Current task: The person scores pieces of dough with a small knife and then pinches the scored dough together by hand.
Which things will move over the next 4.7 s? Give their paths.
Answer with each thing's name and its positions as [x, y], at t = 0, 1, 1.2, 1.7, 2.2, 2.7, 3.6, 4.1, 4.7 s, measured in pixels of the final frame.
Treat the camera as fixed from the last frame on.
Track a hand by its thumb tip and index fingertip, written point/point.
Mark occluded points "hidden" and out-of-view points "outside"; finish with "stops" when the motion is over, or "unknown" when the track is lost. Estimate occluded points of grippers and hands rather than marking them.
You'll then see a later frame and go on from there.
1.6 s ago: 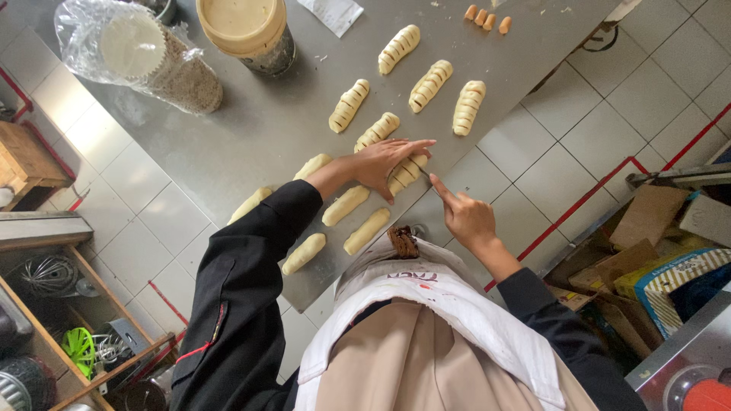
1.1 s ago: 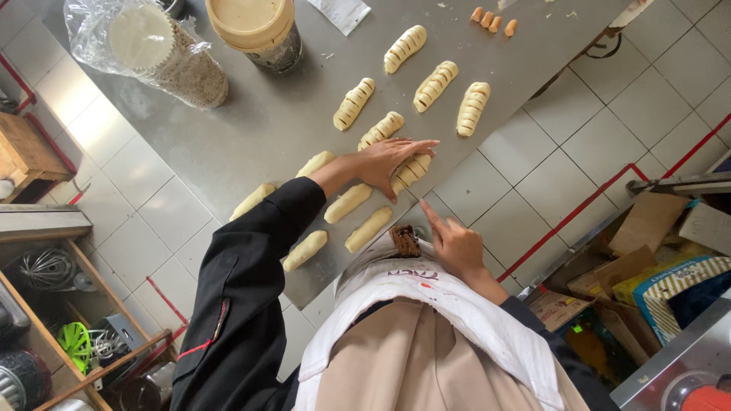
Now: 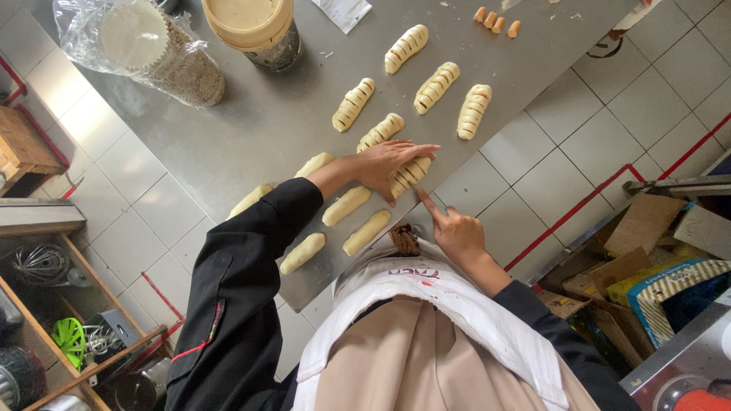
small knife with a teal handle: [421, 193] [440, 173] [438, 174] [466, 213] [417, 239] [413, 231] [417, 221] [402, 244] [408, 229]
left hand: [387, 208]/[439, 145] [389, 208]/[438, 132] [389, 208]/[438, 133] [386, 231]/[418, 181] [370, 264]/[420, 201] [370, 250]/[421, 191] [370, 250]/[420, 185] [375, 244]/[422, 180] [374, 244]/[422, 179]
right hand: [434, 216]/[418, 190] [455, 196]/[443, 172] [452, 196]/[440, 173] [477, 232]/[472, 209] [428, 255]/[415, 236] [424, 251]/[412, 230] [430, 243]/[416, 218] [414, 266]/[400, 243] [421, 251]/[407, 227]

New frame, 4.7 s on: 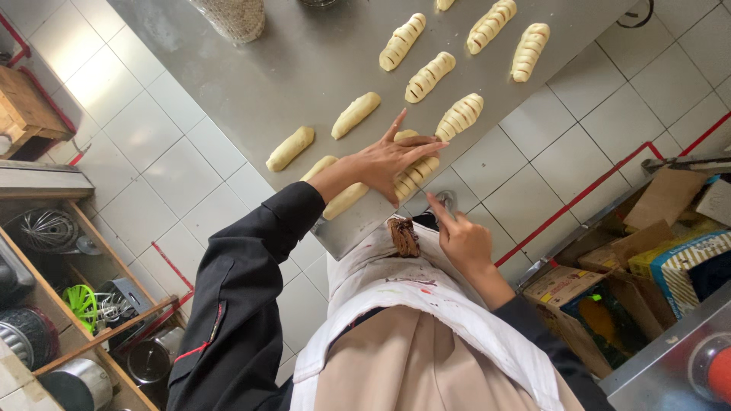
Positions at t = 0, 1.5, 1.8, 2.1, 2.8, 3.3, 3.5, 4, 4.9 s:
small knife with a teal handle: [428, 196] [455, 191] [445, 188] [413, 181] [402, 190] [416, 165] [416, 166] [400, 194] [416, 169]
left hand: [391, 211]/[447, 141] [384, 225]/[435, 138] [367, 190]/[424, 152] [373, 191]/[412, 156] [372, 186]/[413, 145] [369, 190]/[419, 117] [368, 189]/[417, 118] stops
right hand: [440, 219]/[428, 193] [468, 211]/[459, 189] [454, 209]/[449, 185] [423, 205]/[412, 179] [408, 211]/[393, 177] [429, 189]/[415, 160] [432, 192]/[417, 164] [407, 213]/[389, 183] [428, 189]/[415, 163]

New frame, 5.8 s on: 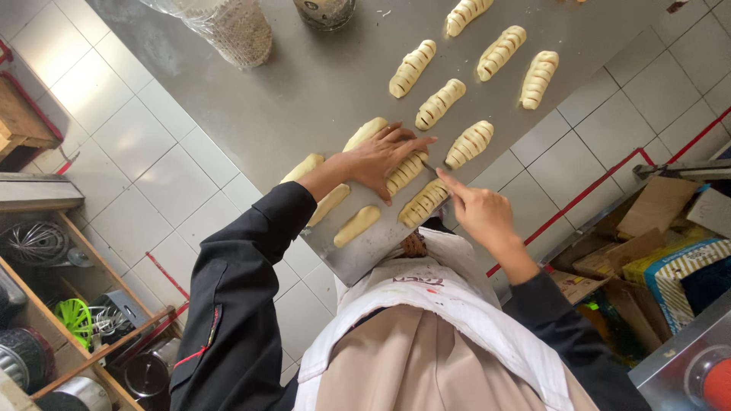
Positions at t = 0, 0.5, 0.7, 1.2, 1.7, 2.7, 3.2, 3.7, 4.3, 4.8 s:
small knife with a teal handle: [437, 172] [445, 174] [406, 167] [395, 163] [383, 173] [386, 186] [391, 170] [400, 157] [415, 148] [436, 168]
left hand: [383, 206]/[433, 138] [350, 180]/[397, 123] [354, 187]/[401, 128] [359, 190]/[396, 119] [359, 194]/[394, 121] [359, 190]/[395, 121] [362, 192]/[394, 125] [364, 192]/[395, 123] [362, 189]/[394, 109] [375, 200]/[391, 119]
right hand: [454, 193]/[437, 169] [457, 189]/[448, 163] [419, 191]/[408, 162] [412, 187]/[395, 160] [403, 198]/[383, 169] [398, 207]/[378, 178] [408, 194]/[388, 167] [416, 181]/[400, 156] [426, 168]/[414, 143] [450, 188]/[440, 161]

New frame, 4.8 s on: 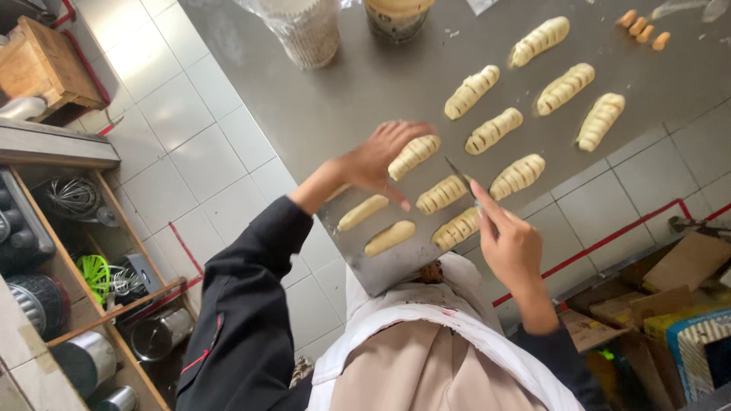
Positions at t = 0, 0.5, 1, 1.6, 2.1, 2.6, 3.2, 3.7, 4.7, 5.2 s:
small knife with a teal handle: [472, 192] [417, 255] [411, 245] [405, 248] [415, 230] [400, 257] [403, 243] [412, 237] [428, 229] [399, 230]
left hand: [402, 214]/[432, 135] [355, 259]/[418, 215] [365, 265]/[413, 207] [360, 256]/[419, 196] [365, 253]/[417, 192] [367, 249]/[416, 189] [366, 254]/[415, 193] [365, 255]/[417, 196] [369, 260]/[418, 186] [341, 231]/[393, 187]
right hand: [482, 215]/[477, 186] [425, 274]/[413, 246] [421, 274]/[409, 245] [418, 274]/[404, 246] [426, 258]/[414, 228] [399, 277]/[389, 248] [412, 267]/[397, 234] [424, 262]/[411, 236] [442, 254]/[429, 228] [407, 252]/[401, 226]

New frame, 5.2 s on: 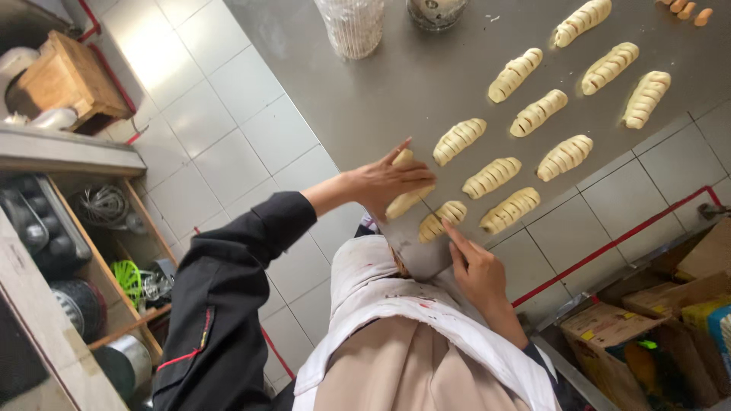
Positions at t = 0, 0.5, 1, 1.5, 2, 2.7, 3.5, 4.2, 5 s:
small knife with a teal handle: [443, 225] [424, 218] [421, 231] [433, 204] [416, 234] [426, 220] [434, 207] [442, 200] [409, 199]
left hand: [379, 228]/[433, 183] [383, 233]/[434, 171] [386, 230]/[436, 168] [385, 232]/[436, 167] [382, 230]/[441, 171] [387, 231]/[441, 171] [387, 229]/[442, 169] [383, 231]/[439, 163] [371, 209]/[418, 161]
right hand: [452, 248]/[446, 221] [431, 244]/[420, 211] [423, 248]/[412, 218] [444, 228]/[433, 198] [424, 257]/[413, 228] [435, 245]/[425, 215] [444, 233]/[432, 203] [454, 223]/[442, 196] [419, 223]/[406, 194]

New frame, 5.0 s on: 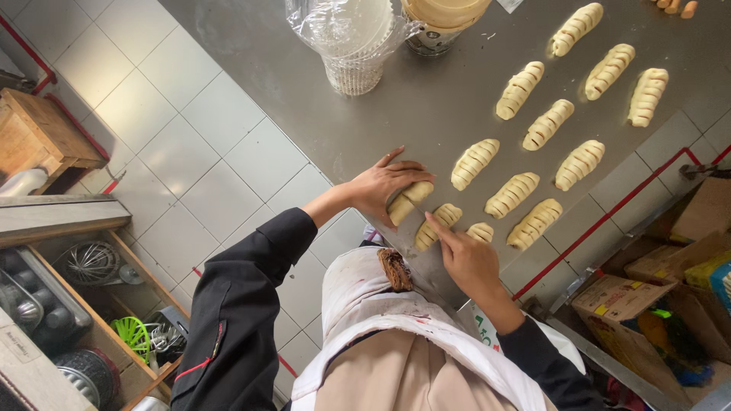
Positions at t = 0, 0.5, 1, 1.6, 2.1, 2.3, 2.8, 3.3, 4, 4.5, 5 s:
small knife with a teal handle: [429, 217] [426, 228] [441, 202] [427, 233] [432, 219] [432, 213] [445, 203] [448, 202] [450, 207] [555, 179] [586, 179]
left hand: [391, 230]/[433, 178] [392, 228]/[434, 173] [393, 229]/[435, 173] [397, 225]/[437, 168] [399, 226]/[439, 170] [398, 227]/[438, 170] [398, 227]/[438, 170] [400, 227]/[438, 168] [389, 242]/[428, 169] [417, 213]/[403, 184] [391, 202]/[379, 188]
right hand: [442, 239]/[427, 212] [433, 248]/[417, 218] [453, 226]/[441, 199] [435, 256]/[420, 227] [443, 243]/[432, 215] [445, 236]/[433, 209] [457, 226]/[445, 200] [461, 227]/[449, 199] [460, 228]/[448, 200] [550, 197]/[558, 175] [579, 192]/[588, 166]

